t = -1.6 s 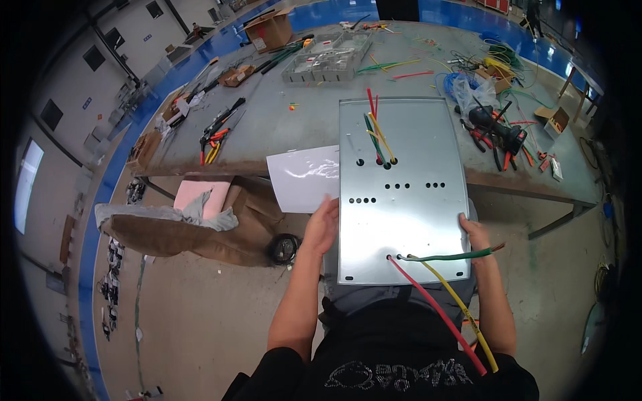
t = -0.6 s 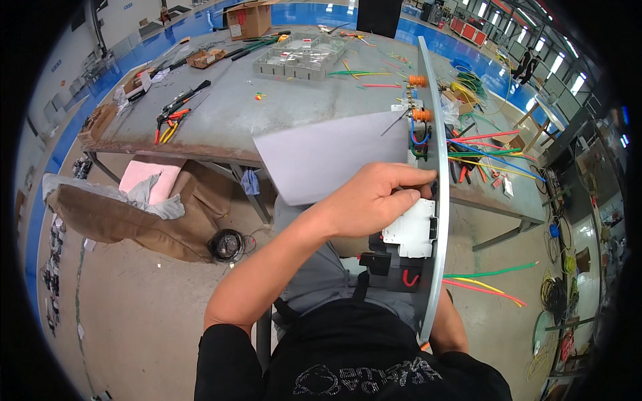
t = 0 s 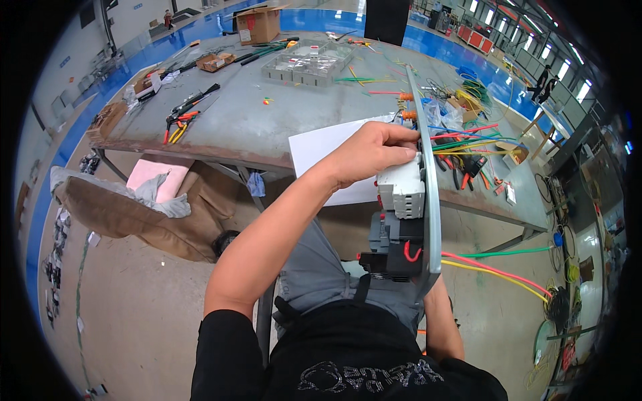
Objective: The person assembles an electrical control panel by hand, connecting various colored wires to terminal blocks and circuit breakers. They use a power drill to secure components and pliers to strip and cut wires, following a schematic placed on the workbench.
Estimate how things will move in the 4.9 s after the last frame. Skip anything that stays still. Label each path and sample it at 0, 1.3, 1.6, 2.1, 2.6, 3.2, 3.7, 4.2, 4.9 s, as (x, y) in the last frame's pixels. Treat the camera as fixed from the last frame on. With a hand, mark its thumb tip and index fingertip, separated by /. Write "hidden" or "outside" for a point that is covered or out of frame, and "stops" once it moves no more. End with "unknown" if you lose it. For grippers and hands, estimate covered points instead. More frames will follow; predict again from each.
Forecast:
metal electrical control panel: (423, 182) (381, 200) (368, 211) (363, 209) (365, 205) (368, 208) stops
white paper sheet: (326, 150) (341, 179) (313, 191) (308, 190) stops
thin yellow wire: hidden hidden hidden (360, 174) (360, 174) (360, 174) (363, 182) (351, 199) (350, 205)
left hand: (412, 156)/(420, 139) (337, 161)/(349, 165) (311, 205)/(314, 201) (303, 212)/(302, 208) (308, 205)/(306, 201) (313, 212)/(308, 205) (341, 203)/(339, 193) (350, 191)/(359, 188) (330, 225)/(331, 218)
right hand: (423, 233)/(409, 235) (420, 240)/(406, 247) (420, 242)/(413, 257) (419, 245)/(414, 259) (417, 241)/(410, 253) (422, 234)/(427, 228) (375, 192)/(374, 184) (373, 193)/(367, 187) (371, 210)/(364, 194)

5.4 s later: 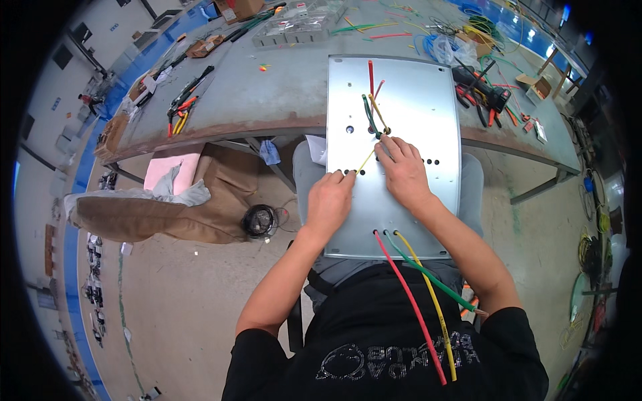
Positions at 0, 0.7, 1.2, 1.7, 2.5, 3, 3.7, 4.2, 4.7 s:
thin yellow wire: (366, 161) (353, 177) (361, 169) (378, 163) (388, 144) (390, 138) (371, 153) stops
thin green wire: (368, 115) (368, 115) (368, 115) (368, 115) (368, 115) (370, 114) (347, 167) (350, 183) (351, 178)
left hand: (351, 185)/(353, 175) (345, 175)/(344, 172) (357, 173)/(355, 173) (369, 151)/(368, 152) (364, 151)/(365, 145) (360, 134)/(359, 119) (357, 161)/(358, 153) (341, 189)/(344, 178) (353, 184)/(346, 177)
right hand: (390, 162)/(382, 144) (371, 169)/(369, 168) (373, 170)/(369, 165) (381, 148)/(378, 141) (379, 148)/(378, 140) (371, 180)/(368, 169) (383, 150)/(379, 139) (384, 157)/(374, 144) (368, 167)/(362, 161)

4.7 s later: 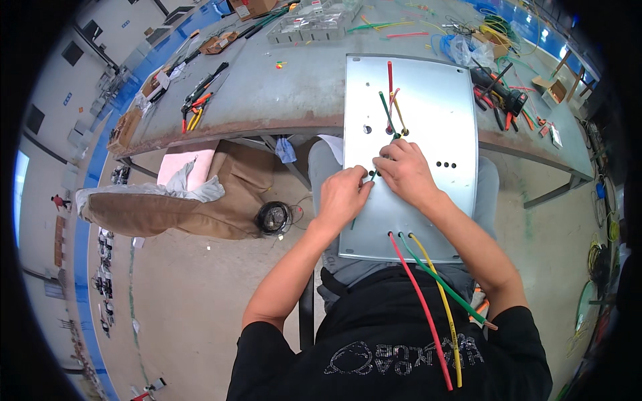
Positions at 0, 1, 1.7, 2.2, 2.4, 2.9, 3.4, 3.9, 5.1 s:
thin green wire: (369, 180) (371, 184) (386, 140) (379, 160) (389, 147) (384, 153) (378, 160) stops
thin red wire: (394, 101) (394, 101) (394, 101) (394, 101) (394, 101) (392, 108) (354, 178) (354, 187) (351, 173)
left hand: (369, 185)/(363, 178) (375, 164)/(374, 164) (378, 154)/(376, 151) (367, 168)/(366, 162) (367, 155)/(370, 142) (385, 123)/(386, 118) (369, 166)/(370, 159) (346, 190)/(352, 182) (354, 170)/(352, 173)
right hand: (385, 169)/(380, 162) (387, 154)/(384, 148) (395, 126)/(394, 122) (384, 161)/(383, 151) (378, 189)/(374, 176) (390, 163)/(387, 152) (398, 149)/(390, 135) (394, 155)/(387, 137) (369, 169)/(364, 163)

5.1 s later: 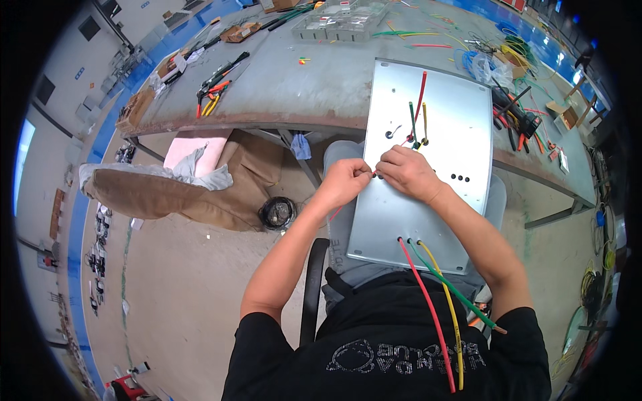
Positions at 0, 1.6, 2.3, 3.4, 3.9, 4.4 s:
thin red wire: (369, 176) (399, 151) (385, 163) stops
thin blue wire: (395, 129) (395, 129) (387, 136) (377, 194) (376, 194) (389, 153)
left hand: (370, 174)/(368, 176) (366, 164)/(362, 146) (375, 172)/(368, 156) (383, 186)/(379, 185) (381, 184)/(380, 184) (389, 141)/(384, 140)
right hand: (386, 174)/(382, 168) (389, 174)/(384, 165) (397, 148)/(386, 136) (391, 174)/(387, 171) (391, 172)/(388, 169) (392, 132)/(389, 128)

